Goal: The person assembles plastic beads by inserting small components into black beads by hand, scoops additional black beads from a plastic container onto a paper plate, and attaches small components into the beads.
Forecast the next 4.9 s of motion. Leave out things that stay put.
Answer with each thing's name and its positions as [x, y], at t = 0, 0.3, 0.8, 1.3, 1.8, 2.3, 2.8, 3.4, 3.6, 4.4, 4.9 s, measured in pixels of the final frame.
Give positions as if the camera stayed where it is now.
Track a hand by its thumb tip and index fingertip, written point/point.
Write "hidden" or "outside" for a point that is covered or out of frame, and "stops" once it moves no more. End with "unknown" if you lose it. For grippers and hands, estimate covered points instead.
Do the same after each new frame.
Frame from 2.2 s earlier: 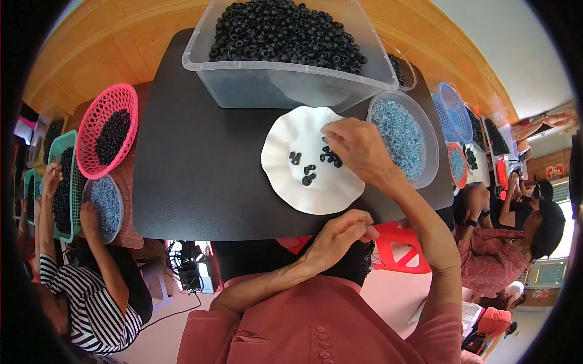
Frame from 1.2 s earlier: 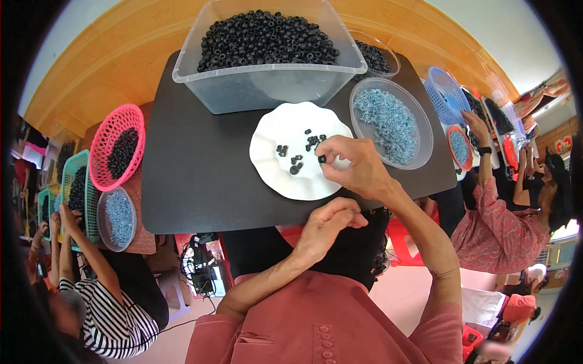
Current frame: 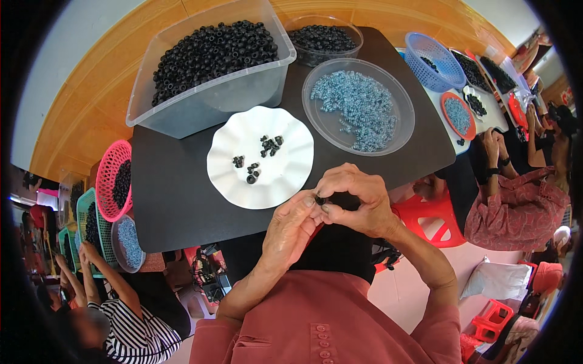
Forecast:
large black bead: [319, 199] [321, 203] [321, 202] [318, 199] [316, 201] [310, 203] [307, 207] [309, 207] [307, 206] [310, 203] [311, 203]
small black insert: [264, 138] [264, 138] [264, 138] [264, 138] [264, 138] [264, 138] [258, 143] [257, 147] [274, 156] [317, 203] [318, 202]
left hand: [304, 197]/[321, 195] [307, 201]/[323, 198] [312, 206]/[324, 200] [312, 201]/[324, 193] [308, 202]/[322, 195] [304, 203]/[317, 196] [312, 208]/[323, 201] [313, 209]/[324, 200] [307, 206]/[320, 197] [300, 204]/[317, 198] [303, 203]/[320, 199]
right hand: [329, 205]/[326, 193] [327, 212]/[328, 198] [351, 136]/[349, 127] [344, 124]/[341, 118] [330, 199]/[326, 194] [324, 197]/[321, 193] [271, 136]/[266, 134] [268, 146]/[261, 143] [286, 157]/[279, 151] [325, 200]/[318, 198] [327, 201]/[320, 197]

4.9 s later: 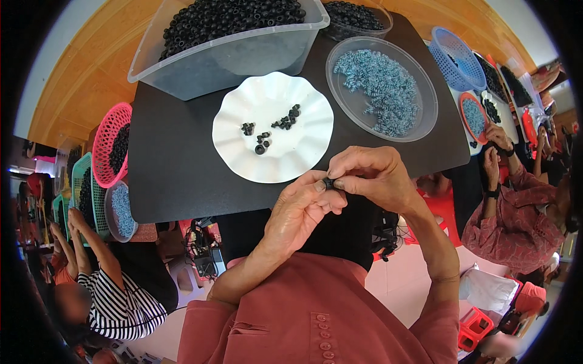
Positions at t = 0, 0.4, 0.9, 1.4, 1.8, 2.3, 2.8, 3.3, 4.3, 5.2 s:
large black bead: [328, 183] [330, 183] [331, 184] [333, 183] [336, 180] [336, 182] [336, 185] [381, 5] hidden hidden
large black bead: [260, 149] [260, 149] [260, 149] [260, 149] [260, 149] [260, 149] [260, 149] [260, 149] hidden [336, 182]
left hand: [315, 182]/[333, 180] [317, 182]/[334, 180] [322, 183]/[337, 181] [326, 183]/[342, 180] [323, 181]/[339, 172] [327, 183]/[342, 181] [323, 180]/[336, 186] [327, 179]/[346, 179] [325, 181]/[347, 179] [322, 183]/[334, 176]
right hand: [342, 183]/[335, 177] [343, 183]/[336, 178] [346, 185]/[341, 180] [346, 181]/[341, 174] [334, 191]/[333, 163] [331, 192]/[332, 168] [331, 189]/[331, 164] [381, 13]/[384, 8] [274, 154]/[265, 150] [344, 190]/[338, 177]

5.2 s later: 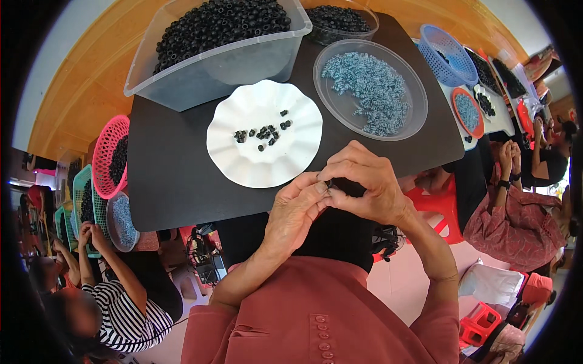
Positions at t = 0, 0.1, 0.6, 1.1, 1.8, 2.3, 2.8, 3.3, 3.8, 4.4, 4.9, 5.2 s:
small translucent blue component: hidden hidden hidden hidden hidden [341, 145] [333, 183] hidden hidden hidden hidden hidden
right hand: [336, 191]/[328, 179] [336, 192]/[329, 180] [358, 147]/[353, 136] [370, 91]/[367, 87] [356, 102]/[353, 95] [353, 144]/[354, 138] [344, 187]/[347, 182] [342, 193]/[343, 183] [336, 186]/[337, 185] [328, 182]/[329, 181] [304, 112]/[299, 109] [290, 115]/[282, 112]

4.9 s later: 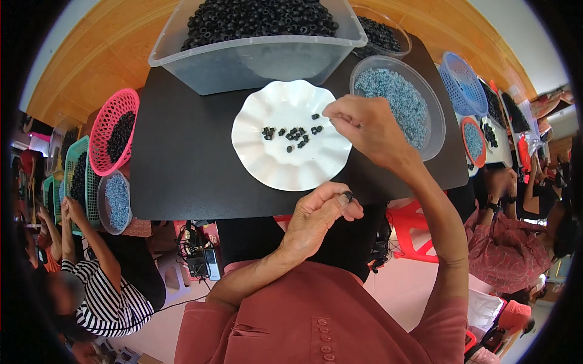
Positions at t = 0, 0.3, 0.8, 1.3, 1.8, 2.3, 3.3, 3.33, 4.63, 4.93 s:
small black insert: [315, 116] [315, 117] [315, 118] [335, 146] [352, 195] [358, 196] [361, 194] [360, 194] [358, 190] [363, 188]
left hand: [341, 197]/[350, 193] [344, 199]/[355, 193] [342, 198]/[352, 195] [340, 196]/[350, 191] [335, 192]/[350, 188] [338, 194]/[350, 190] [344, 195]/[356, 189] [344, 195]/[356, 188] [341, 190]/[354, 181] [341, 189]/[355, 179]
right hand: [338, 120]/[333, 116] [319, 120]/[311, 115] [323, 120]/[316, 115] [341, 149]/[334, 140] [360, 197]/[358, 192] [367, 200]/[366, 193] [367, 200]/[367, 193] [366, 200]/[367, 193] [365, 194]/[364, 183] [369, 192]/[367, 183]

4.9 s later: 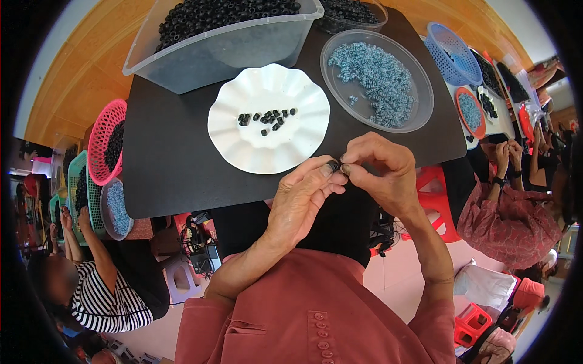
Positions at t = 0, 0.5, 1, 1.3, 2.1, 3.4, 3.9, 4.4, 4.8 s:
large black bead: [332, 166] [332, 164] [333, 166] [333, 163] [342, 167] [347, 171] [345, 170] [375, 73] hidden
left hand: [319, 169]/[335, 158] [318, 168]/[334, 159] [320, 168]/[335, 161] [319, 166]/[336, 156] [327, 164]/[343, 164] [336, 173]/[349, 164] [332, 171]/[348, 163] [318, 161]/[344, 169] [332, 169]/[354, 172]
right hand: [349, 169]/[345, 159] [349, 170]/[346, 162] [347, 174]/[346, 165] [347, 170]/[344, 162] [345, 174]/[339, 155] [344, 179]/[342, 157] [341, 176]/[339, 157] [370, 84]/[368, 70] [364, 5]/[366, 1]

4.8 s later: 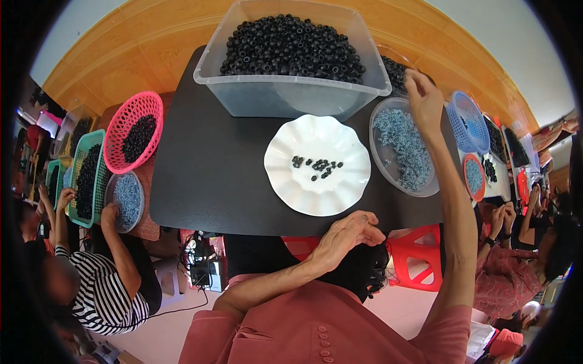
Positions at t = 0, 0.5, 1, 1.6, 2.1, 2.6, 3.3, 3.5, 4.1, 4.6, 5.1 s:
white scalloped plate: [317, 165] [317, 165] [317, 165] [317, 165] [320, 168] [314, 164] [312, 165] [313, 165] [310, 168] [307, 165] [287, 164]
bunch of small black pieces: [318, 166] [318, 166] [320, 167] [319, 184] [318, 187] [318, 187] [318, 187] [308, 185] [317, 194] [323, 201] [363, 184]
left hand: [361, 217]/[376, 221] [353, 231]/[365, 234] [308, 165]/[309, 151] [309, 179]/[315, 169] [258, 172]/[254, 149] [263, 172]/[258, 155] [266, 162]/[267, 145] [266, 162]/[271, 151] [264, 160]/[260, 144] [258, 159]/[262, 145] [240, 162]/[246, 153]
right hand: [411, 78]/[413, 74] [371, 182]/[365, 177] [336, 160]/[337, 156] [328, 179]/[325, 174] [364, 181]/[367, 167] [362, 178]/[365, 160] [319, 214]/[320, 176] [293, 214]/[290, 172] [304, 227]/[308, 197] [298, 210]/[314, 201] [335, 179]/[351, 184]

